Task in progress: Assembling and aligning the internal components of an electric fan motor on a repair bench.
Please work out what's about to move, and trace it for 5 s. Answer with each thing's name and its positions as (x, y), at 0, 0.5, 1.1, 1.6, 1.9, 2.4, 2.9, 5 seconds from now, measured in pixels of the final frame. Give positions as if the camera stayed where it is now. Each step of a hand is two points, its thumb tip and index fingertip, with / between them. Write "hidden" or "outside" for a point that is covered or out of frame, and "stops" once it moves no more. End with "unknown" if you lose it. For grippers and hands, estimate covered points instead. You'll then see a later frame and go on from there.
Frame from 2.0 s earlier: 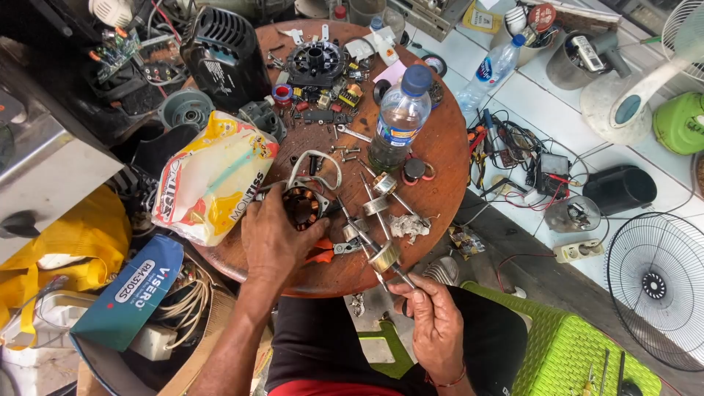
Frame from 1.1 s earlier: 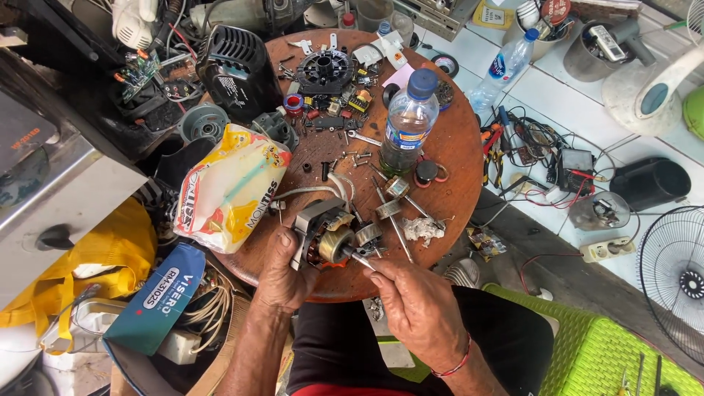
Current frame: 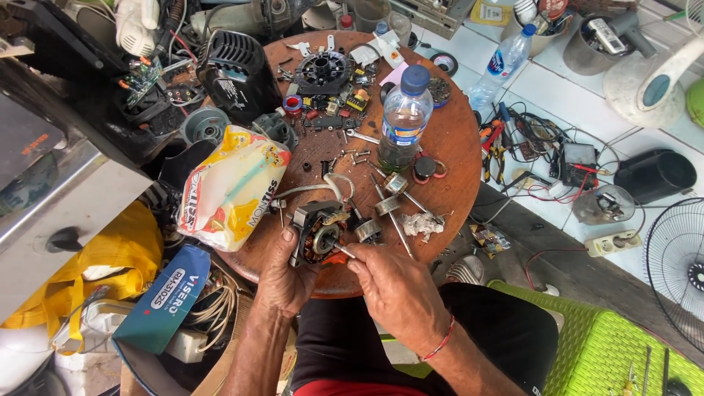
brass-toned rotor on steel shaft: (324, 239) (328, 233) (325, 236) (322, 237) (323, 238) (326, 239) (325, 239) (328, 223)
left hand: (293, 231)/(310, 213) (303, 230)/(309, 234) (306, 238)/(315, 221) (310, 235)/(316, 224) (312, 236)/(318, 220) stops
right hand: (353, 267)/(351, 249) (367, 255)/(359, 255) (366, 260)/(365, 274) (353, 260)/(359, 253) (346, 256)/(353, 254) (347, 250)/(361, 260) (343, 245)/(347, 262) (340, 237)/(347, 237)

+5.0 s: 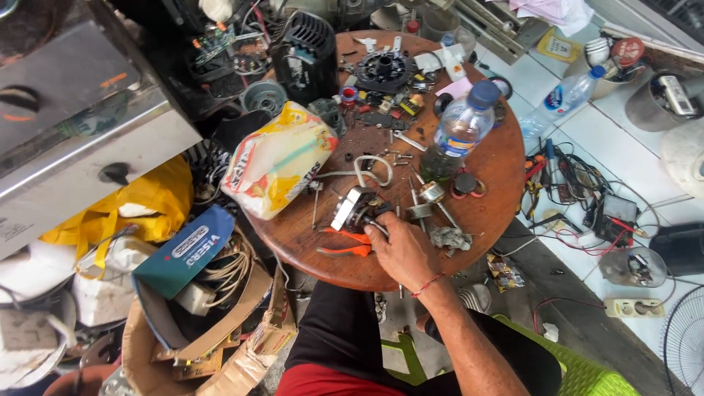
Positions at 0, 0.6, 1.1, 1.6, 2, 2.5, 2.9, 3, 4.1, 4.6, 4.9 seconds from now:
motor stator with copper windings: (355, 209) (353, 193) (351, 193) (351, 193) (351, 193) (351, 193) (351, 193) (351, 193) hidden hidden hidden
brass-toned rotor on steel shaft: (361, 213) (356, 197) (353, 196) (353, 196) (353, 196) (353, 196) (353, 196) (353, 196) hidden hidden hidden
rusty rotor with yellowish collar: hidden (282, 252) (306, 246) (315, 238) (343, 244) (356, 249) (363, 260) (362, 261) (476, 278) (447, 269) hidden
right hand: (369, 229)/(374, 232) (388, 220)/(394, 207) (382, 207)/(390, 197) (381, 247)/(380, 237) (361, 272)/(359, 266) (382, 271)/(379, 266) (392, 280)/(398, 268) (393, 283)/(398, 270) (475, 291)/(475, 292) (458, 276)/(452, 276) (478, 277)/(477, 277)

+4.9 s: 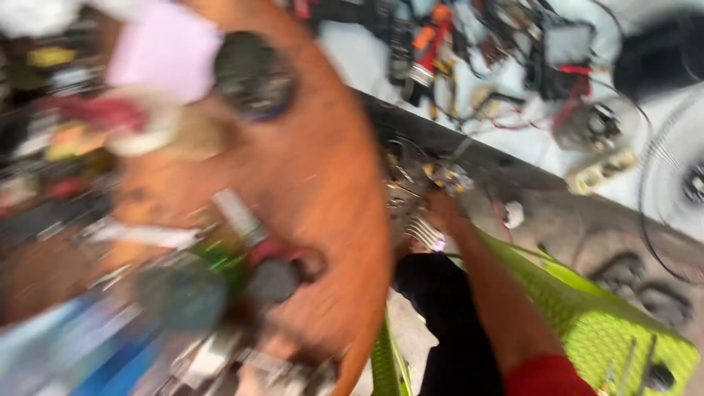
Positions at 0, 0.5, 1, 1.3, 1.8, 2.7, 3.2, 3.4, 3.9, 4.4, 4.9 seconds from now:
right hand: (422, 202)/(422, 200) outside outside outside outside outside outside outside outside outside outside

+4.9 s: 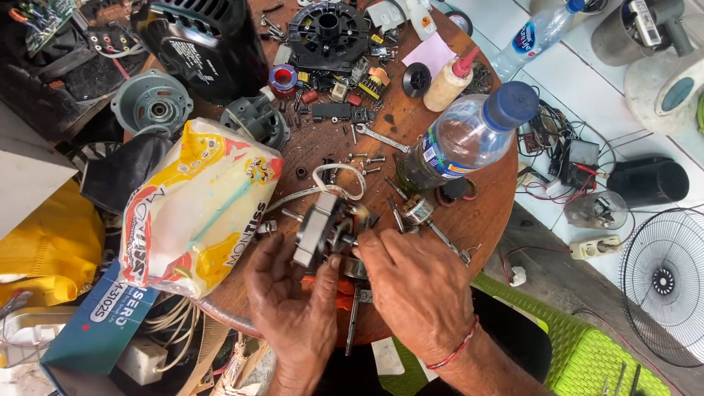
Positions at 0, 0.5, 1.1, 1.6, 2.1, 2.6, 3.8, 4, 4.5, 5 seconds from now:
motor stator with copper windings: (319, 230) (315, 223) (305, 235) (301, 249) stops
brass-toned rotor on steel shaft: (333, 234) (411, 262) (423, 301) (431, 338) (428, 364) outside (427, 384) (418, 377) (405, 364) (403, 371)
left hand: (332, 264)/(273, 240) (323, 256)/(283, 230) (310, 267)/(277, 239) (336, 345)/(311, 308) (389, 375)/(371, 344) outside/(400, 381) (376, 389)/(380, 360) (385, 376)/(375, 357) (387, 356)/(386, 340) (384, 356)/(385, 341)
right hand: (367, 242)/(369, 245) (432, 284)/(431, 271) (448, 329)/(441, 314) (454, 364)/(456, 346) (452, 389)/(460, 371) outside outside/(447, 375) outside/(436, 370) (417, 391)/(397, 395) (419, 393)/(391, 394)

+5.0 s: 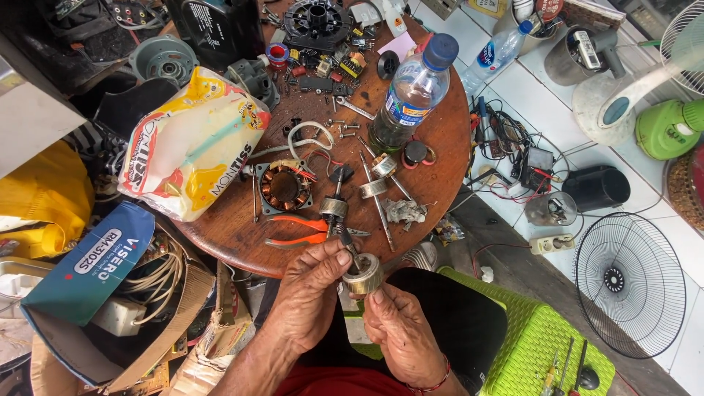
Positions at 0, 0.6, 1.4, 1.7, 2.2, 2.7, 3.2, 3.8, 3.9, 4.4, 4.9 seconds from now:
brass-toned rotor on steel shaft: (363, 274) (357, 282) (296, 267) (317, 286) (341, 308) (341, 309) (329, 308) (302, 284) (300, 283) (290, 270) (289, 252)
left hand: (347, 257)/(348, 247) (349, 290)/(351, 264) (308, 274)/(295, 260) (332, 302)/(317, 278) (353, 331)/(343, 296) (354, 331)/(341, 298) (341, 329)/(328, 295) (314, 301)/(298, 273) (314, 298)/(297, 271) (302, 282)/(286, 251) (280, 264)/(300, 240)
right hand: (375, 291)/(352, 300) (363, 302)/(355, 318) (338, 314)/(320, 311) (368, 279)/(359, 260) (370, 282)/(361, 266) (373, 278)/(364, 268) (382, 242)/(378, 231) (358, 217)/(360, 206) (359, 217)/(361, 205) (359, 213)/(360, 205) (316, 286)/(315, 271)

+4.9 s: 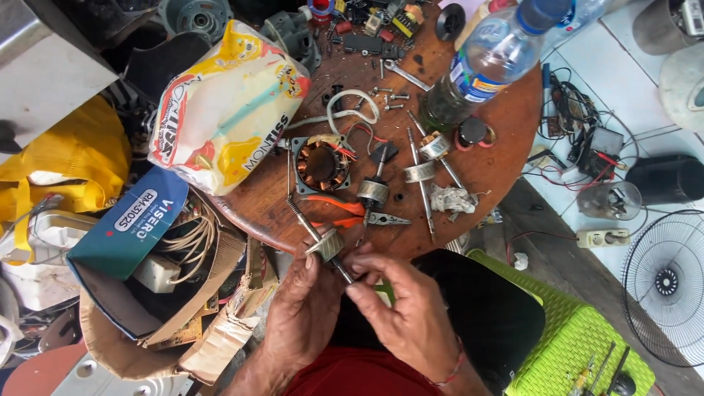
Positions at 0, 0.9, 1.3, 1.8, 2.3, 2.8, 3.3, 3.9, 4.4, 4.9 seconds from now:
brass-toned rotor on steel shaft: (326, 245) (354, 256) (358, 252) (345, 240) (292, 207) (280, 211) (271, 208) (281, 203) (277, 209) (272, 212)
small black spacer sleeve: hidden hidden hidden (378, 287) (387, 285) (409, 205) (404, 204) hidden hidden hidden
left hand: (316, 260)/(339, 233) (358, 272)/(354, 235) (358, 263)/(359, 231) (344, 248)/(343, 215) (281, 218)/(281, 193) (275, 218)/(269, 198) (276, 211)/(263, 193) (289, 196)/(251, 190) (299, 220)/(262, 201) (287, 227)/(256, 201)
right hand: (354, 286)/(352, 266) (365, 274)/(367, 276) (377, 278)/(365, 292) (384, 291)/(367, 302) (392, 291)/(377, 298) (409, 212)/(412, 197) (416, 211)/(421, 195) (360, 203)/(378, 172) (364, 196)/(375, 171) (369, 221)/(408, 186)

